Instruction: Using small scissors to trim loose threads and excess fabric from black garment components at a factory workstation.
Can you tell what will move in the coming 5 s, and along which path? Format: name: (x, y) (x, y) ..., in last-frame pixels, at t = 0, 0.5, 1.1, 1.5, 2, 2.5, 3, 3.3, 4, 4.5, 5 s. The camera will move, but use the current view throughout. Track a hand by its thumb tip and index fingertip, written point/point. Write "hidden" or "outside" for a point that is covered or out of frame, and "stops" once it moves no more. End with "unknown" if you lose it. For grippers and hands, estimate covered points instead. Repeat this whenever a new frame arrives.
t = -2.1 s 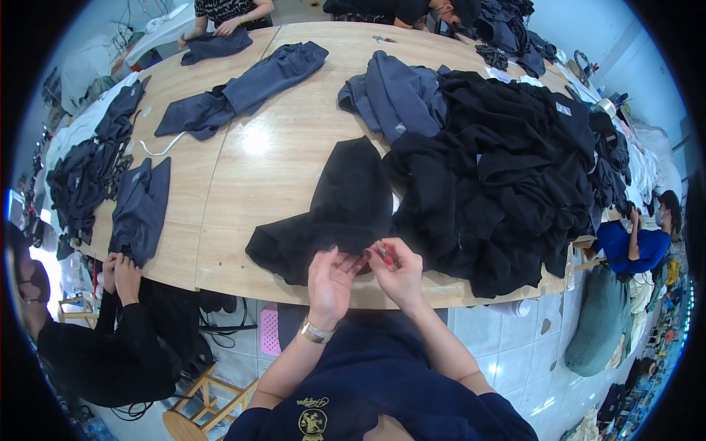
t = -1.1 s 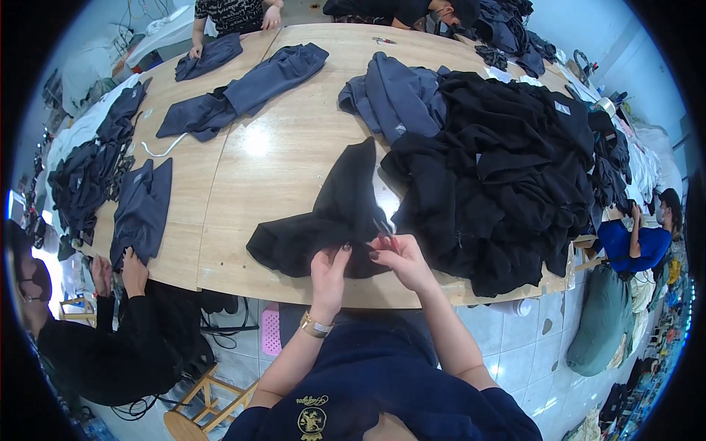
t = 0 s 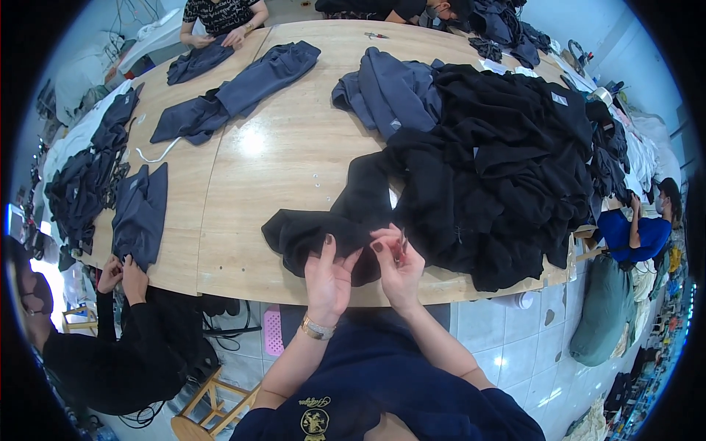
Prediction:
red-handled thread snips: (402, 244) (384, 252) (388, 244) (375, 255) (375, 253) (378, 255) (377, 254) (382, 249) (387, 258) (374, 261) (378, 264)
left hand: (330, 240)/(336, 230) (345, 248)/(335, 233) (325, 242)/(326, 232) (331, 244)/(329, 234) (337, 246)/(333, 236) (337, 246)/(334, 236) (339, 245)/(339, 236) (337, 245)/(344, 237) (325, 241)/(331, 233) stops
right hand: (376, 243)/(374, 246) (364, 249)/(367, 240) (378, 257)/(391, 251) (369, 269)/(393, 260) (370, 266)/(395, 259) (371, 267)/(394, 259) (371, 265)/(394, 257) (364, 262)/(378, 246) (381, 267)/(393, 261) (367, 273)/(385, 261) (370, 276)/(388, 265)

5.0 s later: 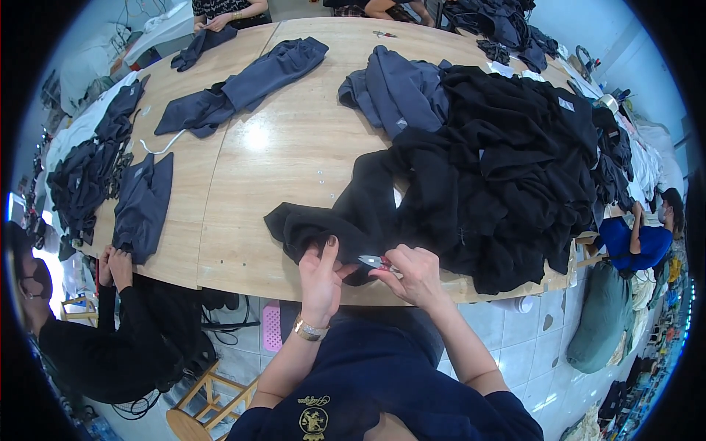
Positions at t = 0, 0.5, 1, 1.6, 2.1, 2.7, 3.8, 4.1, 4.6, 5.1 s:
red-handled thread snips: (381, 262) (381, 261) (379, 275) (389, 261) (381, 260) (378, 261) (402, 241) (392, 247) (370, 251) (387, 263)
left hand: (331, 238)/(338, 234) (334, 240)/(342, 233) (346, 249)/(339, 231) (338, 243)/(332, 224) (343, 246)/(336, 229) (345, 247)/(336, 232) (337, 244)/(338, 227) (345, 247)/(332, 229) (354, 253)/(341, 239) (350, 248)/(338, 230)
right hand: (372, 274)/(390, 264) (371, 273)/(389, 264) (375, 268)/(370, 257) (379, 271)/(396, 265) (372, 272)/(391, 265) (368, 274)/(389, 265) (386, 243)/(382, 247) (376, 250)/(380, 249) (366, 254)/(371, 244) (369, 256)/(368, 252)

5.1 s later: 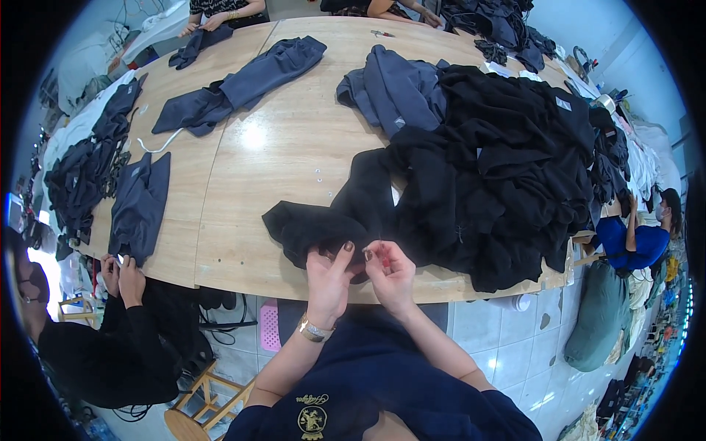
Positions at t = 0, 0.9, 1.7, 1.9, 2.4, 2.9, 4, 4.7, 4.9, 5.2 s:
right hand: (367, 254)/(367, 250) (369, 253)/(369, 248) (371, 268)/(387, 256) (371, 268)/(387, 257) (372, 266)/(390, 256) (367, 255)/(377, 242) (372, 273)/(387, 262) (376, 269)/(392, 258) stops

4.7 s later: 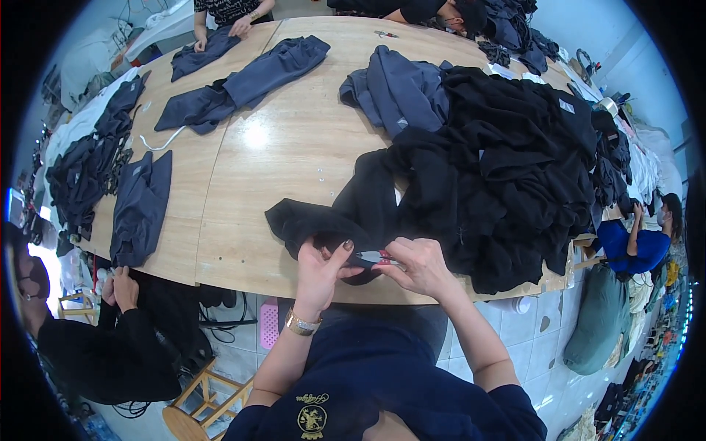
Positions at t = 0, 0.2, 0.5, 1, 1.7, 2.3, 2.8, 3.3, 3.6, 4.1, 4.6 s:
red-handled thread snips: (379, 257) (386, 253) (382, 257) (397, 243) (386, 241) (390, 240) (385, 239) (371, 247) (403, 246) (381, 256) (379, 254)
left hand: (350, 243)/(337, 225) (349, 243)/(337, 226) (349, 244)/(337, 226) (350, 244)/(339, 227) (353, 253)/(335, 230) (352, 252)/(327, 231) (357, 256)/(334, 234) (361, 257)/(341, 237) (347, 249)/(323, 225) (345, 249)/(320, 224) (348, 252)/(323, 230)
right hand: (377, 269)/(393, 258) (379, 267)/(396, 259) (377, 271)/(395, 261) (381, 253)/(388, 248) (379, 248)/(375, 242) (374, 252)/(374, 245) (373, 250)/(375, 244) (371, 251)/(376, 241) (386, 253)/(386, 252) (377, 266)/(391, 258) (375, 265)/(391, 258)

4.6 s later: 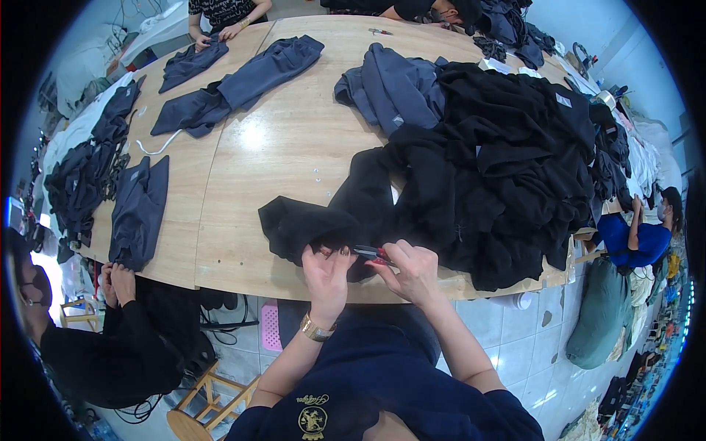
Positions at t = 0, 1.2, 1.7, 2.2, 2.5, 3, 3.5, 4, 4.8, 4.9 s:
red-handled thread snips: (376, 254) (374, 253) (390, 250) (395, 234) (395, 234) (390, 230) (384, 224) (366, 232) stops
left hand: (345, 252)/(320, 230) (338, 244)/(327, 227) (332, 241)/(328, 228) (350, 251)/(323, 228) (346, 246)/(324, 217) (359, 255)/(333, 220) (344, 252)/(343, 227) (334, 249)/(337, 230) (341, 252)/(348, 236) (341, 252)/(349, 235)
right hand: (373, 264)/(388, 257) (366, 255)/(368, 235) (376, 248)/(375, 239) (385, 242)/(383, 241) (383, 241)/(389, 238) (372, 232)/(372, 235) (367, 230)/(367, 229) (353, 240)/(362, 252) (359, 242)/(362, 250) (359, 240)/(366, 248)

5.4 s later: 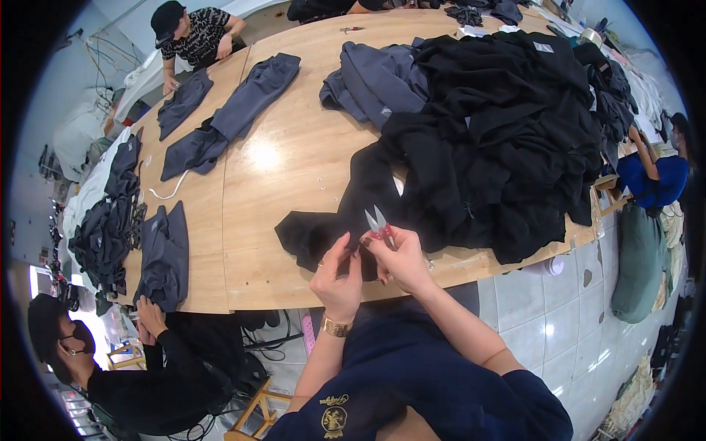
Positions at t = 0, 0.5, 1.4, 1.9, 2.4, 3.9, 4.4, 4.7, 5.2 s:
red-handled thread snips: (381, 228) (382, 225) (375, 231) (378, 230) (374, 236) (376, 244) stops

